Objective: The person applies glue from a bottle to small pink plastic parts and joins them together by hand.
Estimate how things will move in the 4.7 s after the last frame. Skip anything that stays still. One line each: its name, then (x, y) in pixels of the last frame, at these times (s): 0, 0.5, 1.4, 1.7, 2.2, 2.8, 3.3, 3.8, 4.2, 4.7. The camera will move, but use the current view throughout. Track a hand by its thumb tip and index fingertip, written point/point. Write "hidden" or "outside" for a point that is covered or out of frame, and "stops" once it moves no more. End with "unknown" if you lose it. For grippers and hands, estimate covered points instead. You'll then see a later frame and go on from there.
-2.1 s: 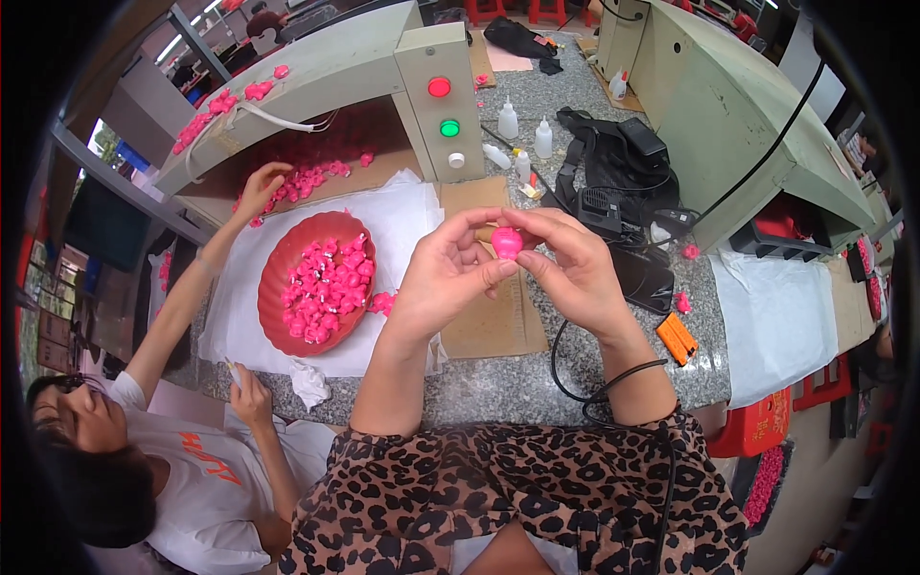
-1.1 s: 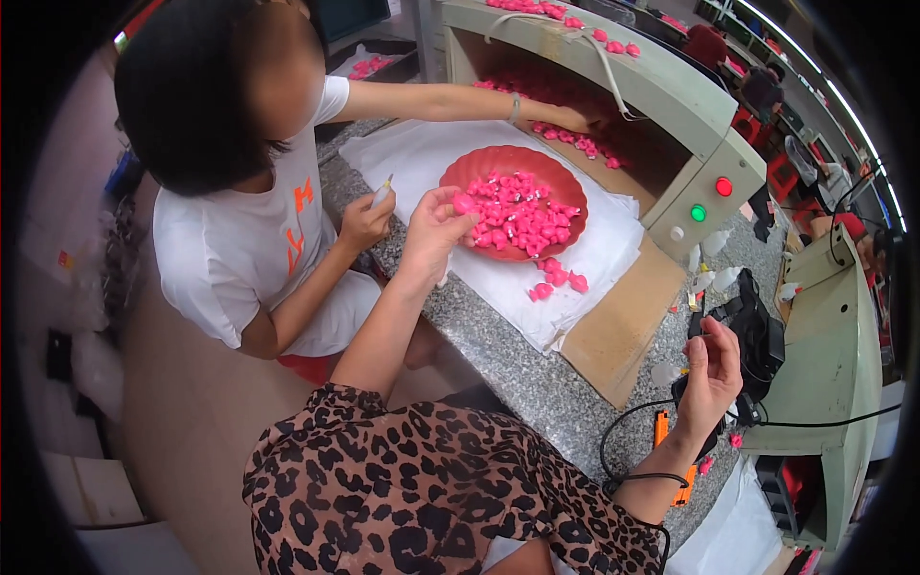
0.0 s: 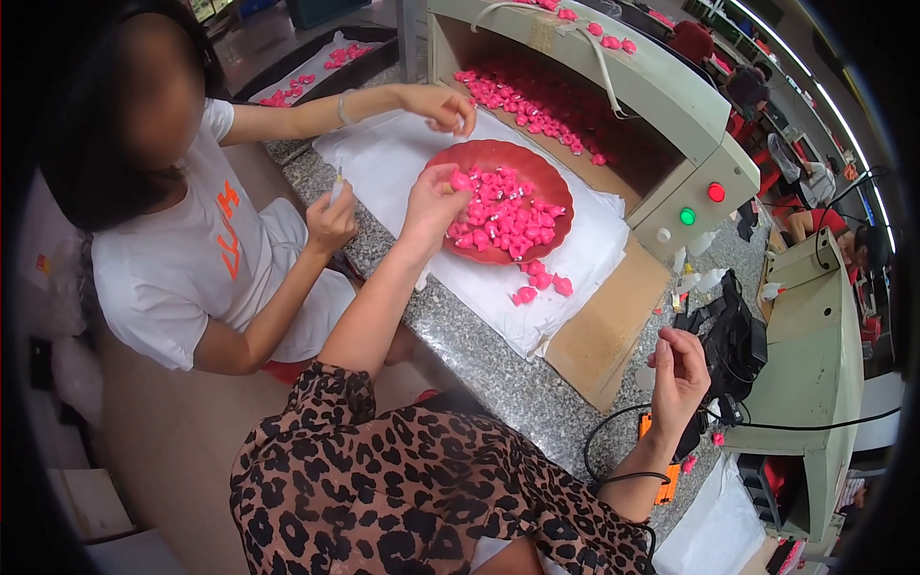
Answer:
left hand: (477, 194)/(463, 171) (466, 175)/(455, 166) (600, 287)/(605, 279) (582, 291)/(587, 285) (535, 301)/(547, 274) (553, 291)/(553, 280) (555, 295)/(564, 275) (556, 297)/(563, 281) (559, 301)/(565, 288) (568, 320)/(576, 299)
right hand: (665, 345)/(666, 336) (664, 345)/(665, 337) (733, 392)/(708, 404) (724, 404)/(705, 413) (715, 392)/(699, 404) (712, 385)/(696, 400) (720, 388)/(707, 383) (715, 385)/(703, 381) (726, 399)/(719, 391) (722, 400)/(716, 394)

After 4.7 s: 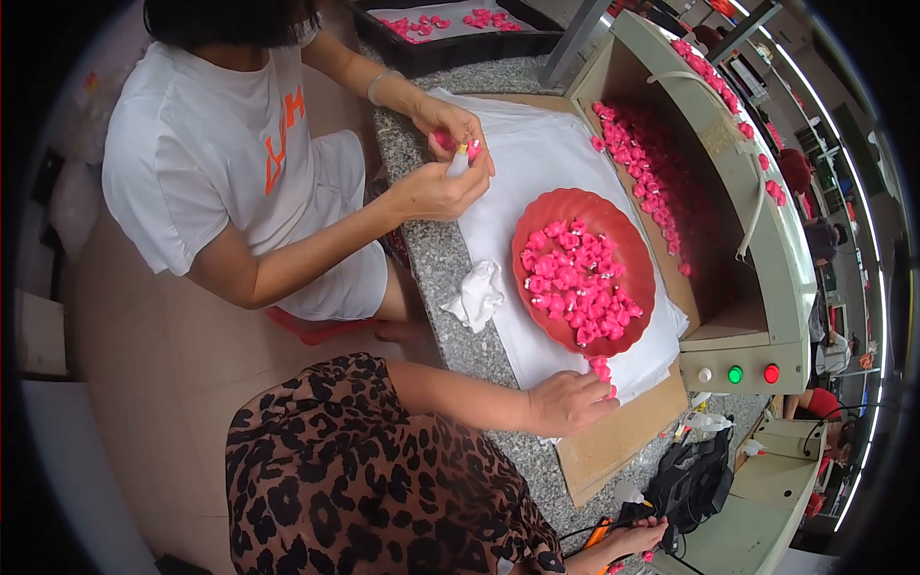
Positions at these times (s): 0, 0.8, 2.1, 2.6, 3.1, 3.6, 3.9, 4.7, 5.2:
right hand: (672, 526)/(669, 517) (669, 529)/(663, 526) (668, 528)/(658, 531) (669, 527)/(658, 534) stops

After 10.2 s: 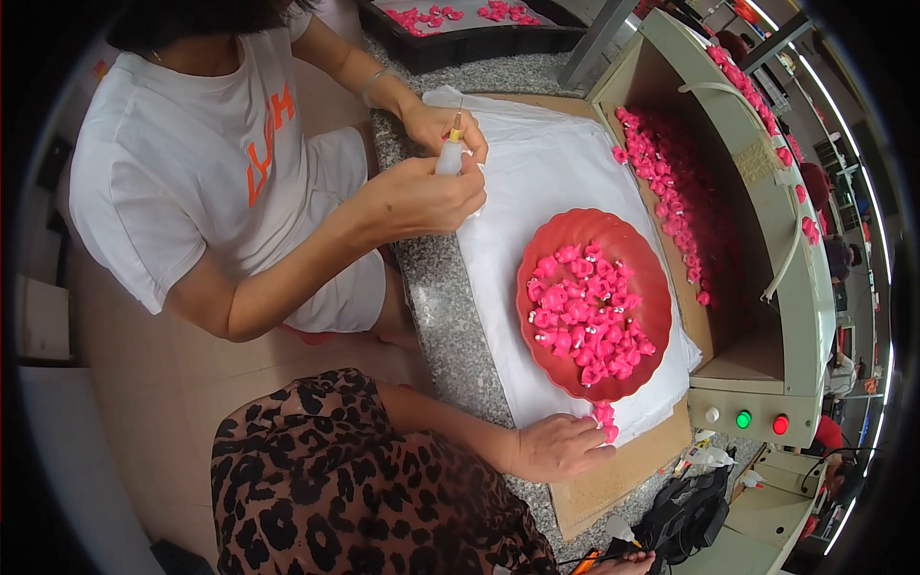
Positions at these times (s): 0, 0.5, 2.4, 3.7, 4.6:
small pink plastic part: hidden hidden hidden (613, 541) (597, 530)
left hand: (588, 464)/(613, 450) (591, 465)/(614, 451) (718, 259)/(716, 246) (614, 535)/(621, 529) (584, 542)/(611, 524)
right hand: (660, 557)/(646, 567) (658, 556)/(644, 566) (646, 563)/(647, 555) (599, 547)/(623, 541) (587, 539)/(609, 532)

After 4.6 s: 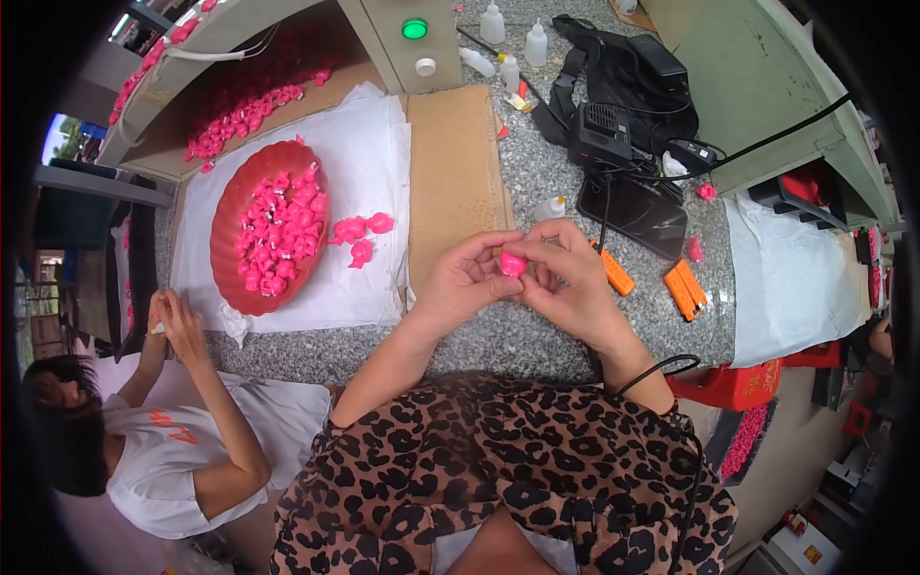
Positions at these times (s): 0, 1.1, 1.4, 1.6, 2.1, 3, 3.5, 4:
small pink plastic part: (512, 263) (487, 235) (471, 218) (447, 189) (434, 179) (450, 184) (449, 188) (464, 193)
translucent glue bottle with yellow nozzle: (548, 211) (551, 212) (564, 195) (576, 178) (557, 190) (558, 191) (558, 190) (568, 184)
left hand: (518, 288)/(523, 235) (499, 250)/(495, 224) (476, 225)/(486, 206) (439, 191)/(458, 178) (442, 188)/(440, 165) (460, 194)/(460, 170) (464, 200)/(460, 171) (477, 206)/(474, 179)
right hand: (525, 278)/(515, 249) (548, 232)/(576, 189) (557, 213)/(570, 190) (573, 185)/(568, 167) (549, 194)/(552, 182) (549, 185)/(549, 188) (545, 187)/(546, 189) (578, 174)/(567, 178)

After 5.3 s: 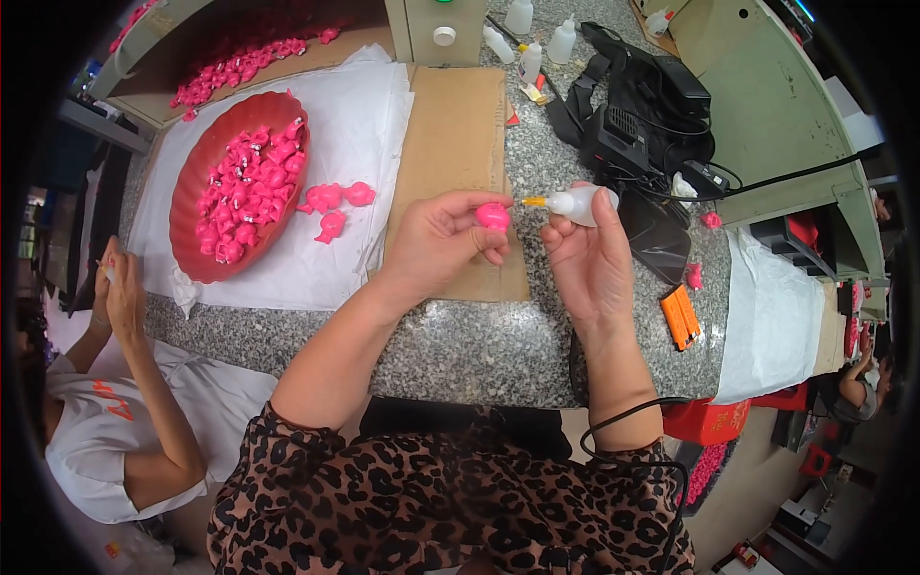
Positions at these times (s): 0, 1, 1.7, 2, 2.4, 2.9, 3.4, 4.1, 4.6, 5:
small pink plastic part: (492, 216) (479, 201) stops
translucent glue bottle with yellow nozzle: (582, 204) (586, 225) (567, 249) (574, 246) (590, 223) (587, 226) (584, 231) (585, 222) (585, 223) (564, 254)
left hand: (504, 237)/(512, 204) (491, 218)/(496, 189) stops
right hand: (611, 195)/(585, 190) (580, 226)/(589, 206) (538, 254)/(580, 224) (551, 250)/(589, 226) (595, 216)/(590, 207) (583, 223)/(588, 210) (574, 229)/(589, 215) (591, 214)/(585, 207) (582, 220)/(583, 210) (532, 256)/(580, 232)

